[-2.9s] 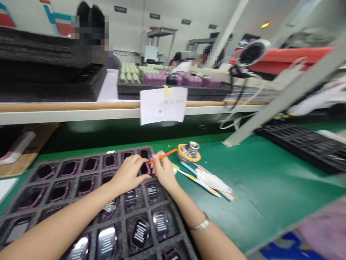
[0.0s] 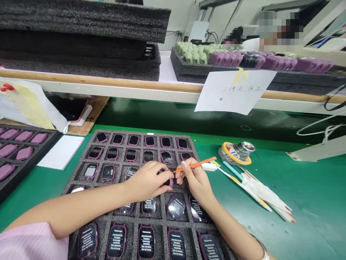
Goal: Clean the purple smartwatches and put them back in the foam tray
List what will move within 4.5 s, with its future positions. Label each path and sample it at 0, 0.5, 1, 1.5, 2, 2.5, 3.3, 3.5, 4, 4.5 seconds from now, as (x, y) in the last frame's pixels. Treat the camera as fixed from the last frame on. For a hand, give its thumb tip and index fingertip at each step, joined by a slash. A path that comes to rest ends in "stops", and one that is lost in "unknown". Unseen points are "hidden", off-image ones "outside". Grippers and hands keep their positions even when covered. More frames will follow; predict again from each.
orange plastic pry stick: (195, 165) (193, 166) (200, 168) (169, 160) (168, 165) (168, 165) (147, 160) (145, 162) (149, 162) (120, 158)
purple smartwatch: (131, 173) (131, 173) hidden hidden hidden hidden (125, 174) (124, 175) (128, 175) (128, 175)
purple smartwatch: (108, 173) (108, 173) (108, 173) (108, 173) (108, 173) (108, 173) (109, 174) (109, 174) (110, 175) (98, 175)
left hand: (171, 188)/(171, 179) (173, 191)/(170, 174) (155, 195)/(154, 183) (147, 185)/(150, 178) (150, 189)/(149, 169) (150, 189)/(148, 170) (130, 188)/(129, 176) (131, 190)/(129, 169) (127, 189)/(118, 176) (107, 185)/(106, 174)
right hand: (182, 162)/(180, 169) (177, 164)/(178, 173) (189, 161)/(181, 165) (154, 161)/(154, 163) (152, 167)/(156, 171) (152, 166)/(155, 170) (131, 161)/(136, 164) (130, 165)/(137, 167) (133, 164)/(138, 166) (105, 160)/(112, 163)

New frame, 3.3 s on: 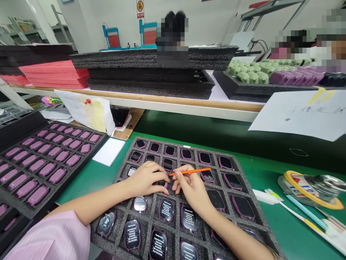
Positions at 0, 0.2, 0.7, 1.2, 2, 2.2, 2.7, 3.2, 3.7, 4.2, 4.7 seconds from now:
orange plastic pry stick: (190, 171) (188, 173) (191, 174) (163, 164) (163, 166) (163, 167) (154, 162) (147, 162) (144, 163) (144, 161) (163, 180)
purple smartwatch: (148, 177) (148, 177) (149, 178) (139, 175) (141, 176) (143, 177) (148, 178) stops
purple smartwatch: (132, 171) (132, 171) hidden hidden hidden hidden (130, 174) (127, 176) (127, 175) (126, 172) (130, 172)
left hand: (169, 195)/(167, 183) (169, 197)/(167, 176) (165, 195)/(155, 180) (147, 186)/(146, 176) (149, 190)/(143, 170) (146, 187)/(139, 176) (132, 182)/(137, 174) (132, 181)/(133, 175) (130, 180)/(129, 168) (129, 176)/(130, 167) (130, 177)/(135, 170)
right hand: (175, 169)/(175, 172) (174, 172)/(177, 176) (176, 172)/(177, 175) (150, 163)/(152, 167) (149, 167)/(152, 172) (149, 167)/(152, 172) (138, 162)/(140, 164) (133, 163)/(138, 167) (131, 165)/(135, 168) (133, 165)/(133, 168) unknown

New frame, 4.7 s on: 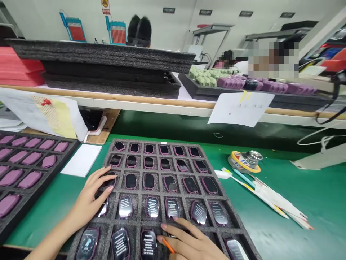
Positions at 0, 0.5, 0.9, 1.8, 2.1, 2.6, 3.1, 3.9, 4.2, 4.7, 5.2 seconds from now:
orange plastic pry stick: (146, 182) (177, 205) (133, 167) (124, 167) (145, 156) (149, 167) (147, 169) (175, 168) (172, 171) (172, 173) (199, 166)
black foam tray: (159, 191) (158, 168) stops
purple smartwatch: (110, 181) (115, 162) stops
purple smartwatch: (103, 208) (107, 184) (103, 187) (103, 183) (107, 184) hidden hidden (110, 180) stops
purple smartwatch: (125, 207) (125, 207) (125, 207) (125, 207) (125, 207) (127, 183) (126, 182) hidden hidden hidden (131, 180)
purple smartwatch: (152, 207) (152, 207) (152, 207) (152, 207) (152, 207) hidden hidden (148, 181) (147, 181) (148, 179) hidden
purple smartwatch: (172, 209) (172, 209) (172, 209) (172, 209) (172, 209) (172, 209) (172, 209) (172, 209) (171, 201) (171, 190) (170, 180)
left hand: (111, 186)/(115, 177) (117, 186)/(117, 180) (112, 190)/(113, 182) (113, 188)/(110, 174) (121, 192)/(120, 176) (134, 191)/(132, 182) (135, 193)/(131, 172) (155, 194)/(155, 180) (156, 191)/(153, 181) (154, 192)/(151, 174) (181, 197)/(176, 182)

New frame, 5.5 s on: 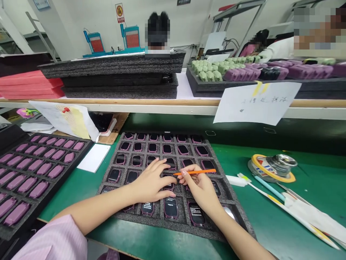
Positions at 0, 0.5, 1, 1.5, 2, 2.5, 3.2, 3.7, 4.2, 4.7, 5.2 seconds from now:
orange plastic pry stick: (195, 172) (191, 174) (197, 174) (221, 172) (221, 175) (219, 177) (250, 172) (239, 172) (239, 175) (298, 207) (283, 221)
purple smartwatch: (228, 213) (228, 213) (228, 213) (228, 213) (228, 213) (228, 213) (228, 213) (228, 213) (228, 213) (224, 221) (224, 221)
left hand: (173, 196)/(174, 182) (173, 194)/(170, 178) (176, 195)/(173, 177) (198, 203)/(198, 187) (195, 194)/(195, 183) (195, 196)/(194, 176) (218, 201)/(218, 187) (217, 201)/(215, 178) (217, 198)/(214, 180) (238, 240)/(230, 216) (223, 230)/(229, 217)
right hand: (182, 170)/(181, 173) (179, 173)/(178, 177) (186, 170)/(185, 174) (207, 167)/(204, 170) (208, 171)/(205, 177) (203, 173)/(201, 180) (235, 166)/(223, 167) (224, 167)/(220, 175) (220, 172)/(221, 180) (268, 188)/(254, 188) (254, 206)/(244, 212)

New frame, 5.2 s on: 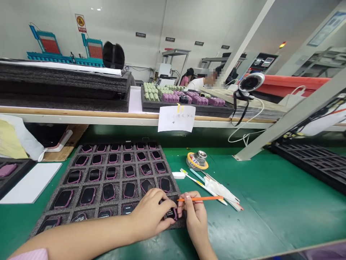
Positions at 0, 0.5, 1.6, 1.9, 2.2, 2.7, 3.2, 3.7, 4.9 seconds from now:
orange plastic pry stick: (200, 199) (195, 199) (175, 189) (181, 201) (180, 204) (179, 200) (164, 203) (162, 201) (144, 205)
purple smartwatch: (128, 209) (128, 209) hidden hidden hidden (126, 219) (122, 221) (122, 219) hidden
purple smartwatch: (104, 214) (104, 214) (104, 214) (104, 214) (104, 214) hidden hidden hidden (108, 224)
left hand: (171, 221)/(174, 208) (173, 223)/(173, 202) (150, 227)/(155, 217) (150, 227)/(154, 214) (151, 228)/(152, 209) (141, 232)/(135, 216) (130, 230)/(131, 215) (132, 235)/(128, 211) (108, 243)/(101, 217)
right hand: (186, 193)/(182, 200) (180, 196)/(178, 205) (157, 187)/(158, 193) (160, 198)/(163, 207) (158, 202)/(161, 210) (156, 201)/(159, 208) (137, 203)/(137, 208) (133, 204)/(137, 211) (108, 212)/(111, 218)

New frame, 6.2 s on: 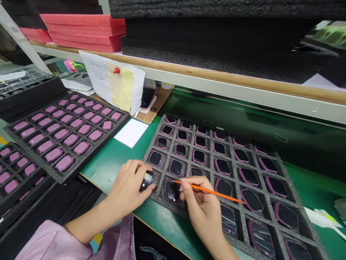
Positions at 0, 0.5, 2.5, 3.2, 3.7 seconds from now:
orange plastic pry stick: (208, 191) (178, 191) outside stops
purple smartwatch: (261, 238) (261, 238) (261, 238) (259, 230) (306, 252)
right hand: (181, 182)/(178, 183) (159, 181)/(161, 185) unknown

